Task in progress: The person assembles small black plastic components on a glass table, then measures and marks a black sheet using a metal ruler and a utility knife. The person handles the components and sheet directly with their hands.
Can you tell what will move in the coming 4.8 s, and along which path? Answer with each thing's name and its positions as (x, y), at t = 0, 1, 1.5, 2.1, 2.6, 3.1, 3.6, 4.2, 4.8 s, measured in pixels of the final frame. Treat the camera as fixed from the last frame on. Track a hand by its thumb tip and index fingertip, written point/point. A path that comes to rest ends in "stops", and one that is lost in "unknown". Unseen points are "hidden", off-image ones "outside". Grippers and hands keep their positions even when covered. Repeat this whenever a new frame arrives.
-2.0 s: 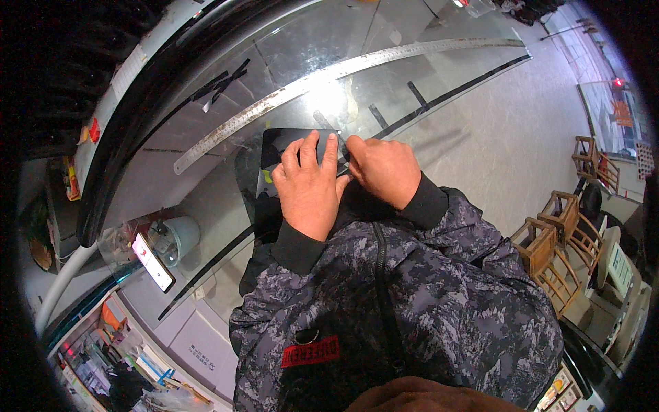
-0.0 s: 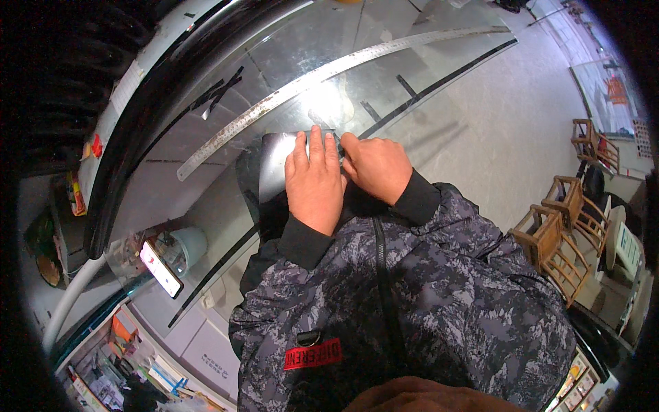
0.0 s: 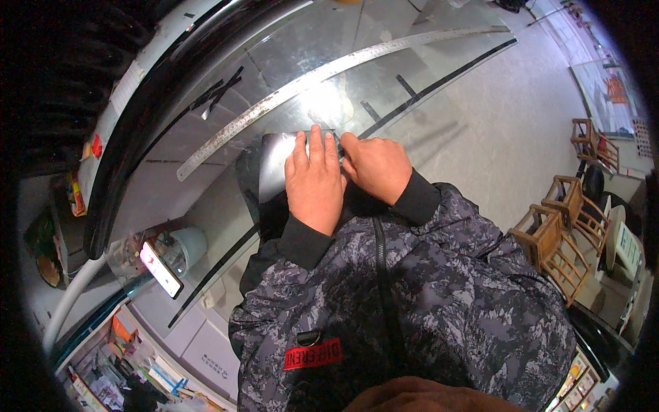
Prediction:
black plastic sheet: (288, 191) (289, 193) (287, 191) (260, 191) (247, 187) (253, 182) (285, 166) (317, 165) (320, 155)
slim utility knife: (342, 152) (342, 153) (356, 127) (344, 77) stops
left hand: (337, 170)/(328, 135) (336, 166)/(328, 135) (335, 176)/(328, 139) (324, 182)/(332, 160) (325, 192)/(313, 160) (324, 187)/(296, 152) (313, 178)/(278, 152) (343, 184)/(309, 145) (347, 181)/(334, 145)
right hand: (345, 157)/(353, 149) (346, 159)/(354, 152) (359, 139)/(369, 136) (357, 85)/(353, 78) (364, 88)/(350, 74) stops

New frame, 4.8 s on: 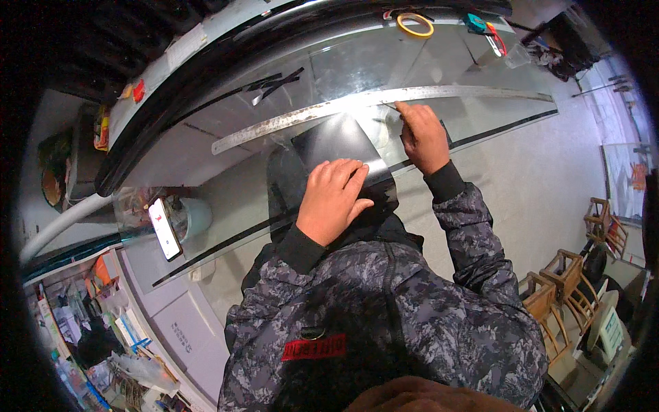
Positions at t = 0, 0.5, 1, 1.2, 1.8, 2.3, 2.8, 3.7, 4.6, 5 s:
black plastic sheet: (350, 173) (359, 179) stops
slim utility knife: (394, 104) (370, 122) (364, 123) (361, 123) (359, 123) (360, 123) (360, 123) (362, 125) stops
left hand: (368, 204)/(366, 167) (365, 202)/(360, 169) (362, 178)/(352, 144) (361, 177)/(353, 145) unknown
right hand: (405, 126)/(395, 104) (384, 133)/(375, 119) (380, 130)/(372, 121) (379, 129)/(369, 120) (377, 127)/(370, 121) (378, 128)/(372, 122) (376, 130)/(374, 125) (378, 132)/(375, 127) (377, 139)/(377, 134) (376, 145)/(377, 140)

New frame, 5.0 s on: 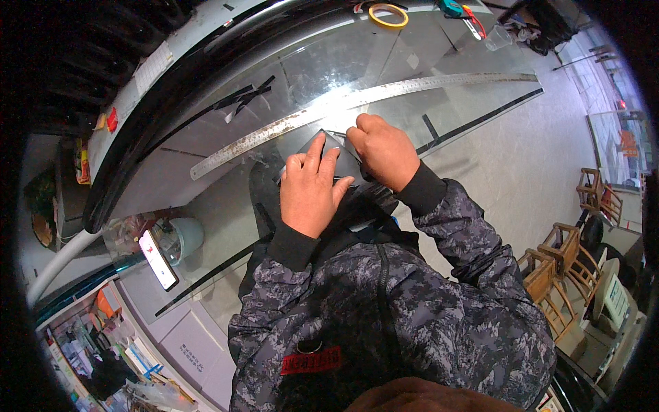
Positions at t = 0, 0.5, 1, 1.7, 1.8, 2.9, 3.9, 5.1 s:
black plastic sheet: (347, 187) (347, 188) (348, 187) (338, 188) (332, 189) (337, 195) (344, 198) (341, 199)
slim utility knife: (342, 134) (342, 136) (346, 135) (325, 122) (352, 110) (365, 141) (345, 139) (342, 138)
left hand: (346, 180)/(335, 151) (345, 180)/(334, 151) (346, 179)/(334, 150) (347, 200)/(335, 172) (343, 202)/(329, 173) (349, 200)/(339, 166) (356, 203)/(348, 175) (353, 203)/(345, 176)
right hand: (359, 148)/(359, 142) (359, 152)/(359, 145) (363, 149)/(362, 142) (340, 132)/(332, 123) (367, 125)/(361, 113) (381, 149)/(373, 137) (366, 136)/(352, 133) (360, 137)/(351, 133)

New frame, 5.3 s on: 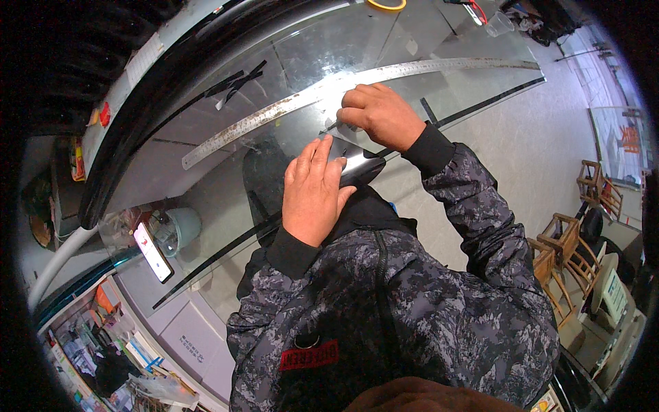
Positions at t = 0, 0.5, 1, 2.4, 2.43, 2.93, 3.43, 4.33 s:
slim utility knife: (337, 123) (336, 123) (337, 123) (339, 124) (340, 124) (342, 126) (343, 129) (365, 86)
right hand: (358, 119)/(346, 117) (358, 120)/(348, 117) (357, 121)/(350, 118) (361, 127)/(356, 123) (361, 127)/(356, 123) (362, 132)/(359, 125) (362, 136)/(361, 130) (380, 99)/(372, 87)

